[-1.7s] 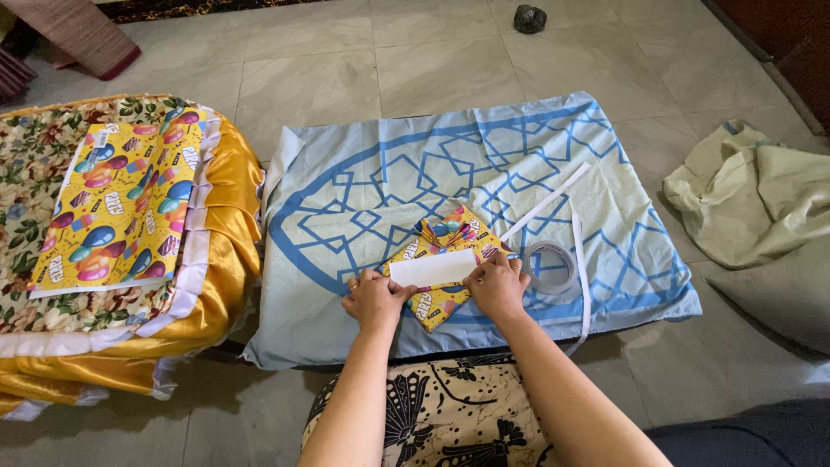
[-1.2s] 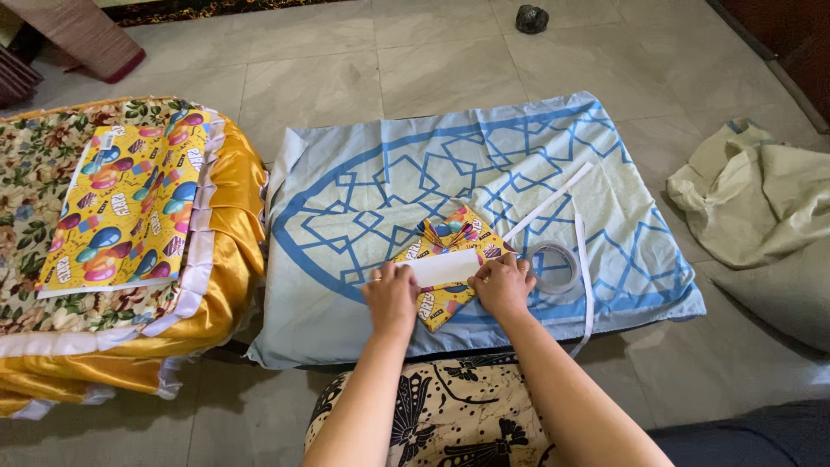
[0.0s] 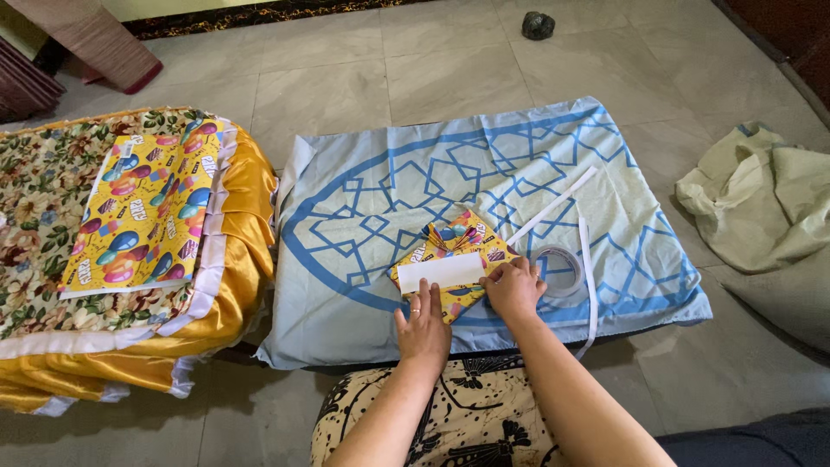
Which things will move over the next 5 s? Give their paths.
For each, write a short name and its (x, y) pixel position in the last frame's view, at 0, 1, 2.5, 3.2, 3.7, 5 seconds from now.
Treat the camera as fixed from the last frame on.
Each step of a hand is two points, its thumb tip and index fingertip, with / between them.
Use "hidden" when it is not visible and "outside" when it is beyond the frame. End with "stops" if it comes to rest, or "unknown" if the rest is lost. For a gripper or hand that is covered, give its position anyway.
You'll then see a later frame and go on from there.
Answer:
small piece of yellow wrapping paper with white back: (440, 275) (438, 272) (408, 240) (446, 274) (452, 274) (442, 280)
left hand: (440, 323)/(433, 284) (442, 326)/(426, 290) (385, 249)/(377, 250) (436, 280)/(441, 274) (429, 280)/(433, 278) (414, 298)/(406, 296)
right hand: (482, 283)/(493, 281) (454, 309)/(443, 292) (478, 291)/(475, 279) (458, 288)/(457, 280) (483, 279)/(481, 277) (471, 290)/(470, 289)

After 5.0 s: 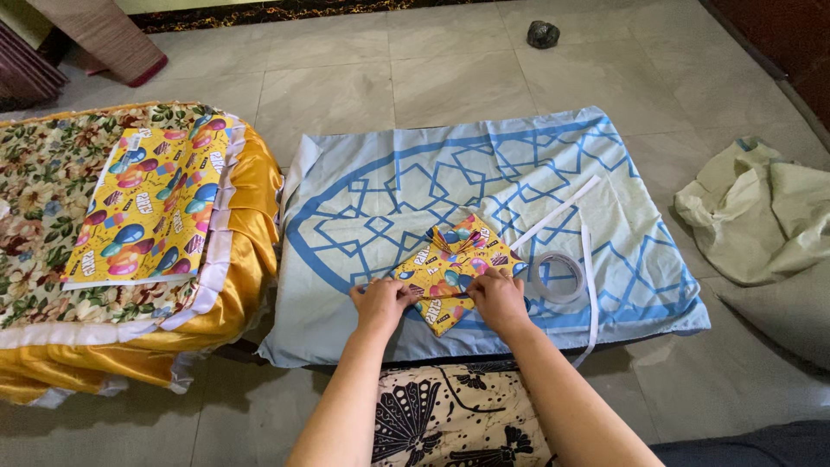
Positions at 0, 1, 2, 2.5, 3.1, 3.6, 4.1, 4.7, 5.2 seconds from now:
left hand: (415, 299)/(407, 298) (425, 296)/(416, 296) (437, 289)/(444, 280) (461, 325)/(465, 285) (462, 302)/(459, 284) (448, 291)/(440, 290) (437, 296)/(427, 297) (447, 295)/(454, 271) (472, 330)/(445, 281)
right hand: (472, 293)/(471, 292) (489, 281)/(496, 280) (493, 280)/(503, 278) (493, 279)/(503, 278) (492, 279)/(503, 276) (471, 286)/(474, 282) (479, 281)/(488, 276) stops

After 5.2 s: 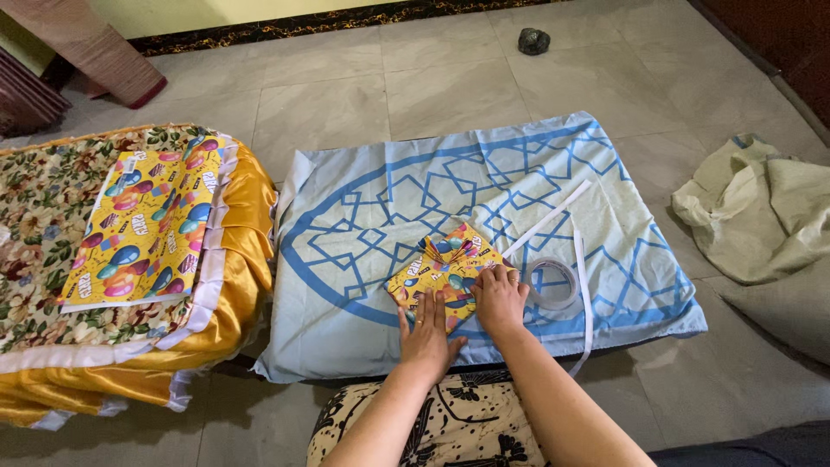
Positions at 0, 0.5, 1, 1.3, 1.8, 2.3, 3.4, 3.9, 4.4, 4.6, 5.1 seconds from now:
small piece of yellow wrapping paper with white back: (449, 291) (449, 289) (450, 292) (449, 292) (446, 293) (444, 296) stops
left hand: (465, 340)/(437, 292) (458, 339)/(438, 294) (450, 329)/(428, 292) (430, 315)/(430, 301) (429, 319)/(426, 294) (429, 313)/(430, 296) (424, 296)/(423, 294) (412, 292)/(420, 286) (419, 289)/(424, 280) (414, 288)/(421, 279) (423, 284)/(430, 279)
right hand: (473, 288)/(481, 281) (449, 322)/(455, 289) (467, 318)/(493, 280) (472, 309)/(472, 274) (473, 314)/(462, 294) (462, 306)/(456, 300) (467, 293)/(467, 289) (464, 288)/(461, 286) (455, 295)/(453, 283) stops

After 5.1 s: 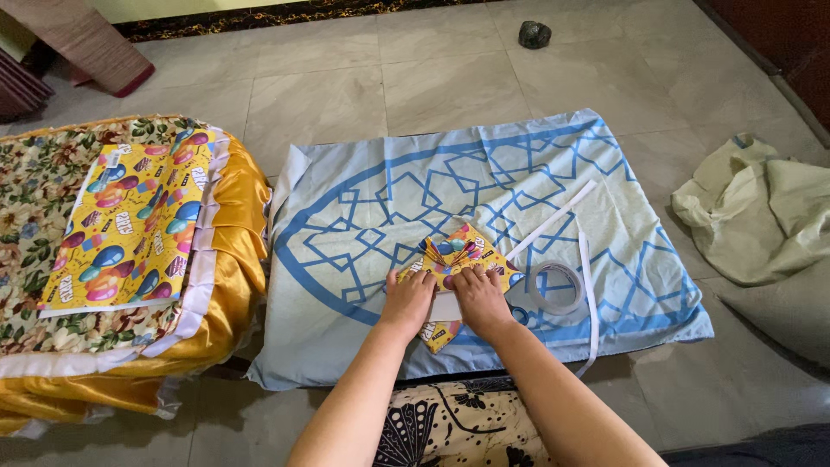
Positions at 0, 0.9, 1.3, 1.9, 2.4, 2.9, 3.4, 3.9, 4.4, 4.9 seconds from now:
left hand: (426, 288)/(433, 282) (416, 316)/(439, 294) (421, 328)/(440, 297) (418, 324)/(435, 295) (407, 314)/(403, 290) (432, 309)/(422, 291) (435, 295)/(441, 275) (432, 302)/(437, 296) (421, 306)/(428, 298) (428, 307)/(416, 308)
right hand: (461, 296)/(453, 284) (470, 298)/(466, 297) (458, 326)/(448, 290) (480, 331)/(480, 289) (472, 319)/(479, 285) (461, 304)/(469, 301) (459, 302)/(455, 292) (466, 300)/(462, 300) (470, 304)/(466, 305) (473, 303)/(483, 300)

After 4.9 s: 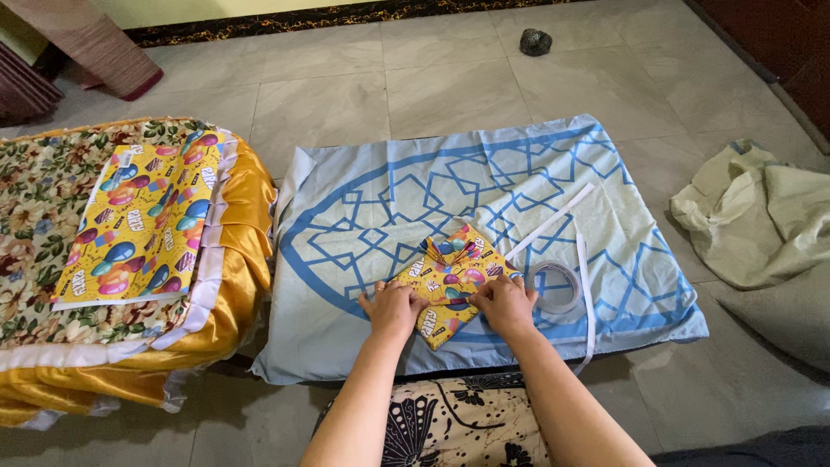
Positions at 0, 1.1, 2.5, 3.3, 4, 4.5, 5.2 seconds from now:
small piece of yellow wrapping paper with white back: (449, 297) (444, 298) (446, 299) (436, 303) (434, 285) (455, 270) (457, 270)
left hand: (427, 305)/(416, 306) (419, 310)/(403, 303) (450, 329)/(439, 292) (406, 305)/(391, 299) (425, 285)/(409, 269) (457, 304)/(449, 283) (430, 284)/(438, 274)
right hand: (472, 301)/(481, 298) (471, 296)/(487, 297) (429, 331)/(453, 287) (438, 317)/(468, 272) (444, 301)/(446, 287) (456, 291)/(458, 286) (469, 285)/(488, 260)

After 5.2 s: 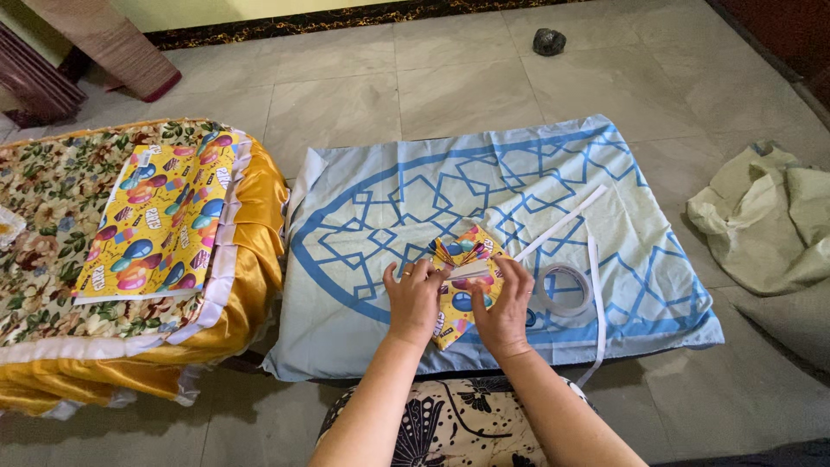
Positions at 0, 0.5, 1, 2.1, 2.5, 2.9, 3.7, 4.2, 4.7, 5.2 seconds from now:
small piece of yellow wrapping paper with white back: (467, 270) (454, 292) (453, 298) stops
left hand: (439, 283)/(448, 274) (445, 301)/(450, 294) (435, 303)/(439, 304) (443, 311)/(428, 309) (443, 311)/(418, 302) (433, 311)/(416, 303) (428, 299)/(432, 279) (449, 340)/(450, 305) stops
right hand: (478, 286)/(498, 260) (462, 309)/(457, 295) (465, 304)/(463, 304) (475, 302)/(491, 301) (473, 301)/(495, 301) (475, 301)/(496, 303) (475, 300)/(496, 301) (476, 299)/(496, 299) (460, 307)/(461, 290) (453, 322)/(480, 282)

